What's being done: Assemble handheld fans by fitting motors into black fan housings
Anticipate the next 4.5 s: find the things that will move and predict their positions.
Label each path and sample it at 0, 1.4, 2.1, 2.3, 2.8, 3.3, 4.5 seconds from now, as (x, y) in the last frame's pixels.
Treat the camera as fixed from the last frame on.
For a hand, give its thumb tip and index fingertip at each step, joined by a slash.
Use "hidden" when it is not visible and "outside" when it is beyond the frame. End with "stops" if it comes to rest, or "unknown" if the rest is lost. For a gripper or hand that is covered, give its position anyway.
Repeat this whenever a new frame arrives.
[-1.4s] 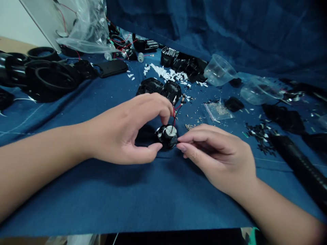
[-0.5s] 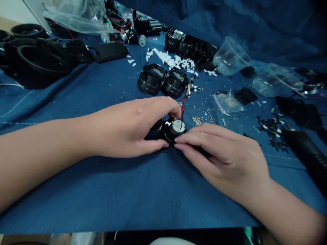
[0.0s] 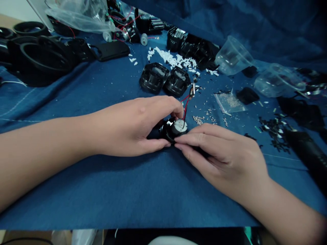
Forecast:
small motor in round black mount with red wires: (176, 130) (177, 137) (176, 136) (176, 134) (180, 134) (179, 134) (182, 135)
black electric screwdriver: (310, 157) (310, 157) (310, 157) (310, 157) (310, 157) (310, 157) (325, 165)
left hand: (166, 141)/(182, 120) (174, 146)/(181, 133) (173, 147)/(184, 132) (172, 145)/(180, 128) (172, 146)/(169, 147) (174, 145)/(175, 147) (178, 145)/(174, 146)
right hand: (183, 143)/(176, 142) (192, 118)/(181, 106) (189, 165)/(179, 158) (190, 152)/(183, 148) (187, 146)/(184, 148) (190, 145)/(184, 146) (311, 169)/(324, 165)

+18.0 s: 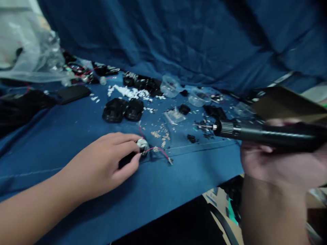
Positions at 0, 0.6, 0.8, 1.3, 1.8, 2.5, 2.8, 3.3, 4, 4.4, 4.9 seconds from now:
small motor in round black mount with red wires: (142, 146) (138, 141) (138, 141) (140, 146) (138, 144) (132, 139) (133, 139) (133, 149) (142, 169) (149, 176) (154, 179)
black electric screwdriver: (271, 135) (259, 145) (250, 140) hidden hidden (250, 145) stops
oblong black fan housing shell: hidden hidden hidden hidden (215, 102) (192, 162) (197, 160) (199, 160) (202, 166) (204, 173) (176, 181)
left hand: (140, 157)/(144, 153) (133, 150)/(131, 145) (133, 151)/(133, 147) (134, 145)/(131, 150) (136, 146)/(135, 142) (125, 130)/(128, 131) (136, 150)/(131, 134) (122, 143)/(133, 137) (144, 185)/(150, 161) (143, 184)/(150, 169) (149, 190)/(148, 172)
right hand: outside/(311, 135) (284, 149)/(266, 145) (273, 140)/(256, 138) (210, 105)/(211, 106) (212, 103)/(216, 103) (214, 165)/(205, 161) (199, 161)/(201, 149) (204, 160)/(204, 151) (202, 164)/(200, 150) (191, 183)/(189, 154) (163, 200)/(158, 165)

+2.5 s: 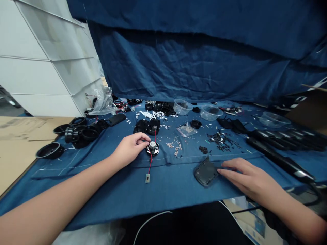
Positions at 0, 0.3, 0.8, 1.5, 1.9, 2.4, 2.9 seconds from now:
small motor in round black mount with red wires: (152, 148) (153, 148) (153, 155) (159, 169) (164, 175) (168, 177) (168, 178)
oblong black fan housing shell: (206, 173) (210, 170) (213, 171) (214, 176) (210, 177) (184, 180) (182, 179)
left hand: (147, 141)/(149, 142) (155, 155)/(152, 144) (145, 150)/(153, 147) (161, 182)/(165, 165) (160, 180)/(165, 170) (164, 186)/(164, 172) (164, 187)/(164, 173)
right hand: (226, 175)/(217, 171) (209, 169)/(212, 159) (214, 168)/(216, 162) (211, 171)/(211, 160) (198, 184)/(195, 160) (173, 191)/(170, 166) (171, 188)/(167, 168)

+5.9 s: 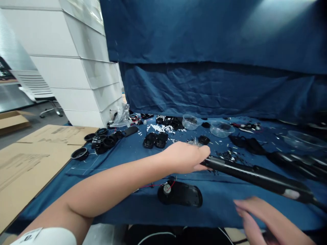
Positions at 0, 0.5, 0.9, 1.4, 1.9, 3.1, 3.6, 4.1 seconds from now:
black electric screwdriver: (253, 176) (284, 166) (220, 141) (213, 142) (225, 148) hidden hidden (241, 154)
tiny screw: hidden hidden hidden hidden (171, 151) (171, 154) (186, 156) hidden
left hand: (209, 171)/(201, 157) (189, 148)/(190, 138) (167, 144)/(166, 139) (169, 136)/(171, 136) (173, 156)/(171, 148) (170, 154)/(170, 155) (187, 161)/(185, 161) (186, 196)/(189, 193)
right hand: (237, 211)/(233, 189) (272, 148)/(265, 143) (211, 131)/(210, 129) (204, 133)/(203, 133) (214, 136)/(206, 138) unknown

